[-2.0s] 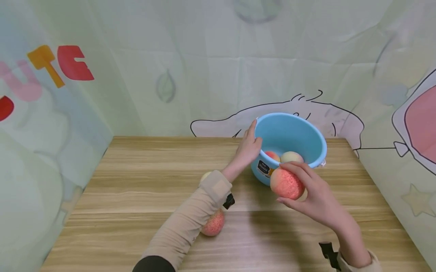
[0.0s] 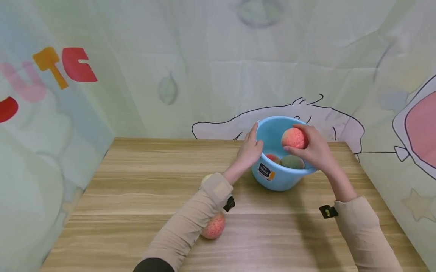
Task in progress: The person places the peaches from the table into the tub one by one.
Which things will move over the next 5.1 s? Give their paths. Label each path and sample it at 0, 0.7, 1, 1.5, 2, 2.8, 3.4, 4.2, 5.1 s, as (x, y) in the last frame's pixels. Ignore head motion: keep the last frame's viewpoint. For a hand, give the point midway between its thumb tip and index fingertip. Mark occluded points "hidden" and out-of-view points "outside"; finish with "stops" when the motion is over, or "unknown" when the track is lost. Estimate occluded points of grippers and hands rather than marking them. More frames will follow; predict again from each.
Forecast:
pink-red peach: (294, 140) (282, 148) stops
right hand: (280, 136) (282, 133) (282, 136) (282, 139) (279, 149) (252, 183) (233, 189) (214, 188) (211, 191)

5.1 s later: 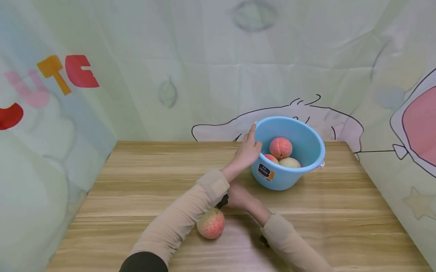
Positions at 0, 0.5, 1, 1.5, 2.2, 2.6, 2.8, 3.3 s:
cream and pink peach: hidden hidden (232, 198) (237, 199) (250, 200) (258, 200) (265, 197) (282, 176)
right hand: (210, 191) (211, 192) (217, 192) (224, 196) (236, 200) (245, 200) (251, 197) (270, 177)

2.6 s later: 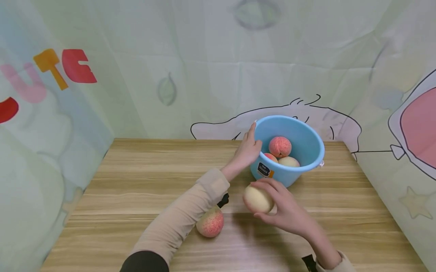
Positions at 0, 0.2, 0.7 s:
cream and pink peach: (258, 199) (265, 196) (283, 175)
right hand: (244, 199) (251, 196) (271, 177)

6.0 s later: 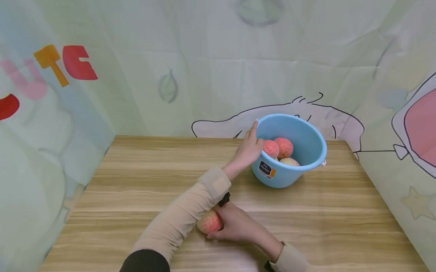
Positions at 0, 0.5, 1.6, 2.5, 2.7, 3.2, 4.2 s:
yellow and pink peach: (210, 221) (209, 223) (241, 225) (282, 189) (289, 181) (301, 159) (290, 155)
right hand: (198, 214) (197, 218) (227, 222) (267, 187) (275, 177) (287, 154) (290, 145)

